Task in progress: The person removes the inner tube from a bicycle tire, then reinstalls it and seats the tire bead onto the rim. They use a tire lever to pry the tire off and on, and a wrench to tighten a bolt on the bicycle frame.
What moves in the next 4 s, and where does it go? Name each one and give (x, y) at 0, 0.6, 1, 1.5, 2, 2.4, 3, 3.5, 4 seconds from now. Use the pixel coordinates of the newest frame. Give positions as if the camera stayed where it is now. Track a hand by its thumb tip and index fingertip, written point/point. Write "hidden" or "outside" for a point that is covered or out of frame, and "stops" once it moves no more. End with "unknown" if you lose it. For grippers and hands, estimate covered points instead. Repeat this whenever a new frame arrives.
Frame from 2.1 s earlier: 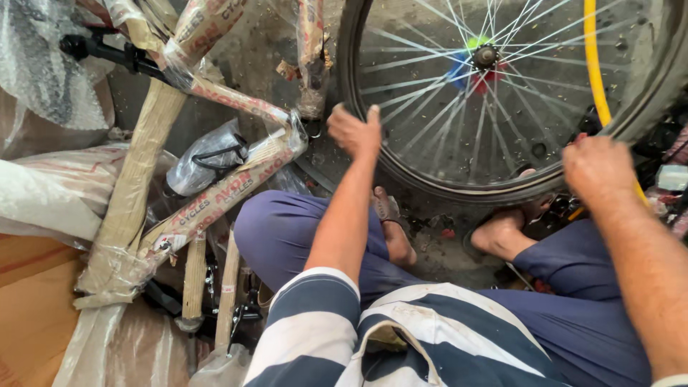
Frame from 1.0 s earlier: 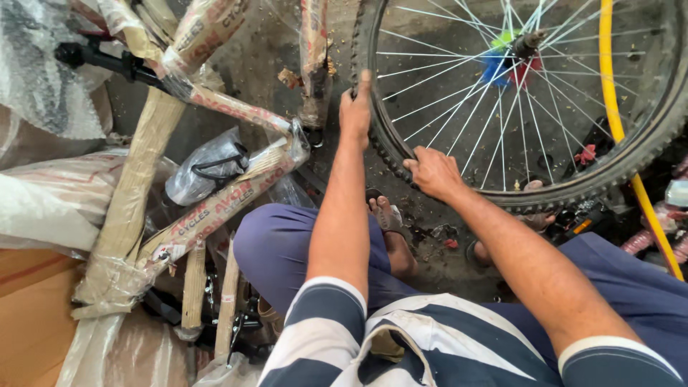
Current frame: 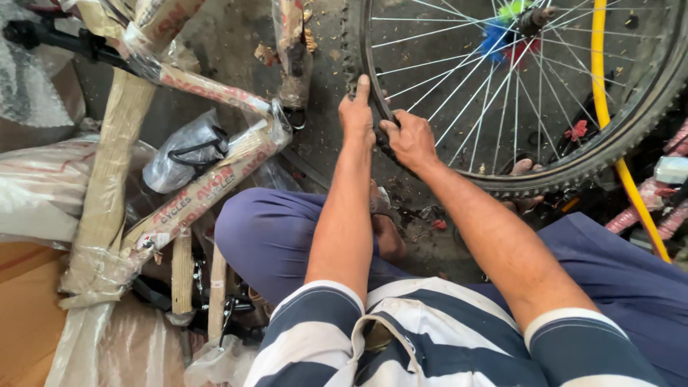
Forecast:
spoked bicycle wheel with knobby black tire: (520, 35) (517, 41) (524, 41) (524, 50) (530, 27) (531, 30) (531, 29) (529, 27) (543, 21)
left hand: (363, 71)/(375, 83) (360, 60)/(363, 76) (364, 38)/(356, 54) (367, 30)/(352, 44) (375, 76)/(384, 87) (369, 61)/(379, 75) (378, 74)/(363, 82) (383, 94)/(383, 96) (391, 75)/(389, 75)
right hand: (383, 122)/(390, 114) (411, 159)/(416, 150) (431, 152)/(437, 133) (417, 160)/(424, 152) (400, 127)/(405, 106) (420, 138)/(415, 136) (409, 124)/(419, 101) (427, 144)/(425, 128) (421, 137)/(425, 114)

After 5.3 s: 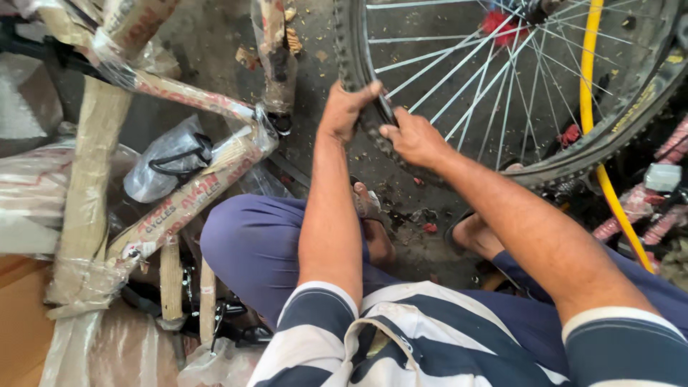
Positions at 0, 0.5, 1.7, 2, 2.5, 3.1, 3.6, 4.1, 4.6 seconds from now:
spoked bicycle wheel with knobby black tire: (521, 16) (520, 16) (521, 21) (520, 24) (515, 17) (518, 1) (508, 32) (506, 44) (518, 26)
left hand: (374, 83)/(372, 77) (369, 80)/(375, 88) (354, 60)/(355, 76) (364, 65)/(376, 71) (366, 72)/(354, 87) (359, 64)/(366, 71) (388, 93)/(362, 92) (394, 107)/(364, 98) (386, 96)/(366, 77)
right hand: (383, 128)/(395, 118) (394, 135)/(394, 126) (404, 112)/(413, 97) (389, 124)/(396, 115) (409, 118)/(418, 107) (385, 122)/(395, 109) (399, 157)/(416, 125) (403, 149)/(410, 130) (393, 124)/(394, 116)

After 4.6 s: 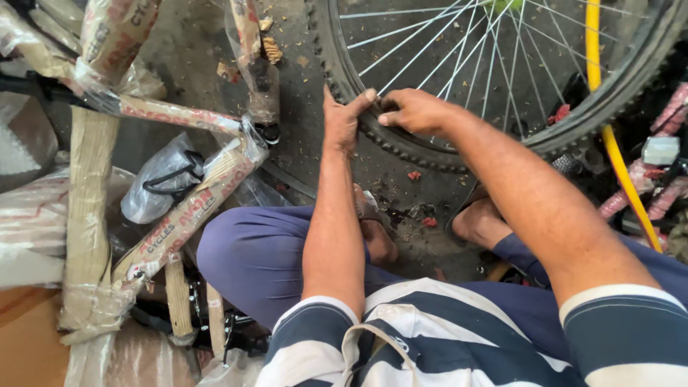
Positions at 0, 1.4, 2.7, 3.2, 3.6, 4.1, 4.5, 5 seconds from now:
spoked bicycle wheel with knobby black tire: (497, 9) (455, 43) (430, 22) outside (425, 26) outside outside outside
left hand: (371, 93)/(350, 76) (421, 150)/(434, 139) (360, 122)/(363, 106) (353, 124)/(355, 92) (368, 136)/(365, 97) (450, 155)/(437, 131) (552, 90)/(537, 66) (552, 98)/(528, 95)
right hand: (381, 121)/(383, 112) (555, 153)/(549, 132) (591, 113)/(587, 104) unknown

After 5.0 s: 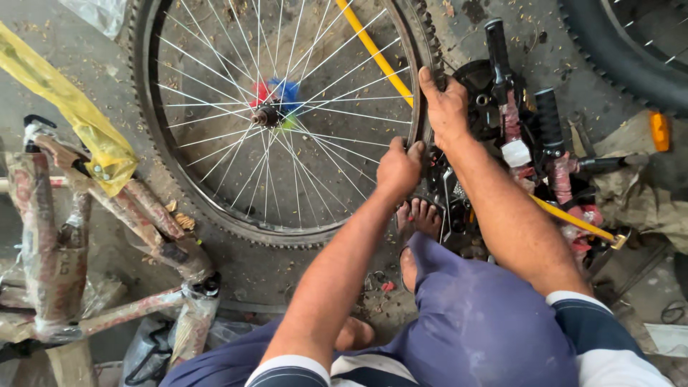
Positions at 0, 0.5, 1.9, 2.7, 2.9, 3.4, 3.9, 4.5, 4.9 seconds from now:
spoked bicycle wheel with knobby black tire: (273, 112) (276, 108) (281, 101) (303, 89) (304, 75) outside outside outside outside
left hand: (420, 145)/(407, 147) (380, 182)/(365, 163) (403, 176)/(384, 166) (253, 214)/(250, 221) (252, 206)/(242, 209) (226, 128)/(212, 134) (167, 62)/(155, 59) (83, 137)/(54, 125) outside
right hand: (421, 64)/(418, 76) (427, 100)/(430, 93) (426, 120)/(437, 107) (439, 119)/(446, 115) (440, 102)/(446, 99) (438, 5)/(435, 17) outside (405, 39)/outside (303, 114)/(300, 48)

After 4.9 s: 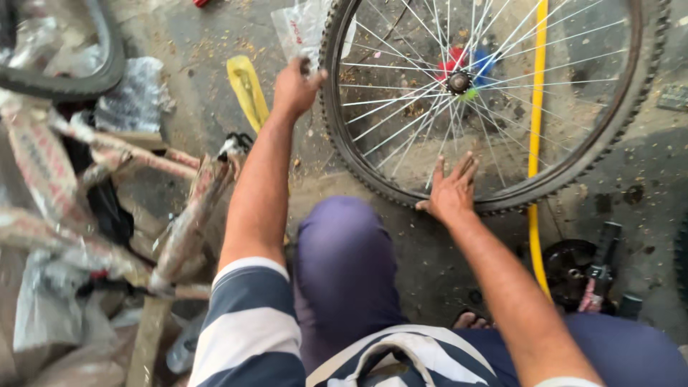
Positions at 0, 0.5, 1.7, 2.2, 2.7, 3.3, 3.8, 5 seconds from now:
spoked bicycle wheel with knobby black tire: (468, 78) (497, 106) (468, 87) (468, 87) (468, 87) (468, 87) (457, 90) (471, 84)
metal tire lever: hidden hidden outside outside outside (511, 102) (477, 155) (381, 128)
left hand: (330, 68)/(307, 50) (313, 48)/(255, 42) (333, 85)/(269, 78) (331, 82)/(265, 74) (325, 65)/(256, 54) (338, 115)/(305, 103) (346, 72)/(312, 43) (352, 109)/(339, 78)
right hand: (420, 206)/(445, 155) (422, 213)/(434, 196) unknown

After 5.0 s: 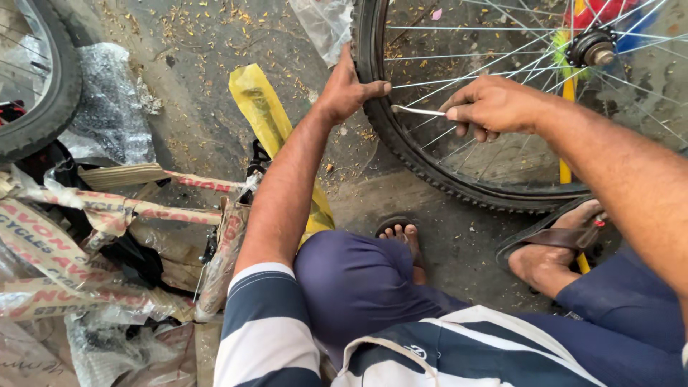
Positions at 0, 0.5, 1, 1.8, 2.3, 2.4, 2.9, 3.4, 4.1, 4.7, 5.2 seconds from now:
spoked bicycle wheel with knobby black tire: (575, 52) (581, 48) (585, 44) (590, 53) (594, 59) (591, 57) (585, 74) (532, 70) (564, 56) (581, 51) (589, 55)
metal tire lever: (432, 113) (385, 149) (371, 142) (458, 156) (424, 180) (408, 188) (407, 189) (498, 237) (617, 228) (454, 146) (426, 132)
left hand: (390, 88)/(367, 38) (392, 75)/(371, 35) (376, 33)/(374, 43) (383, 60)/(349, 50) (429, 88)/(414, 49) (429, 87)/(415, 47) (419, 125)/(398, 66) (381, 70)/(340, 47) (382, 37)/outside (391, 80)/(343, 40) (395, 104)/(379, 59)
right hand: (451, 114)/(443, 114) (368, 155)/(368, 155) (339, 140)/(345, 136) (469, 170)/(463, 156) (417, 192)/(419, 197) (392, 190)/(398, 191) (392, 201)/(399, 199) (504, 255)/(502, 248) (600, 234)/(598, 238) (472, 173)/(467, 150) (431, 143)/(427, 147)

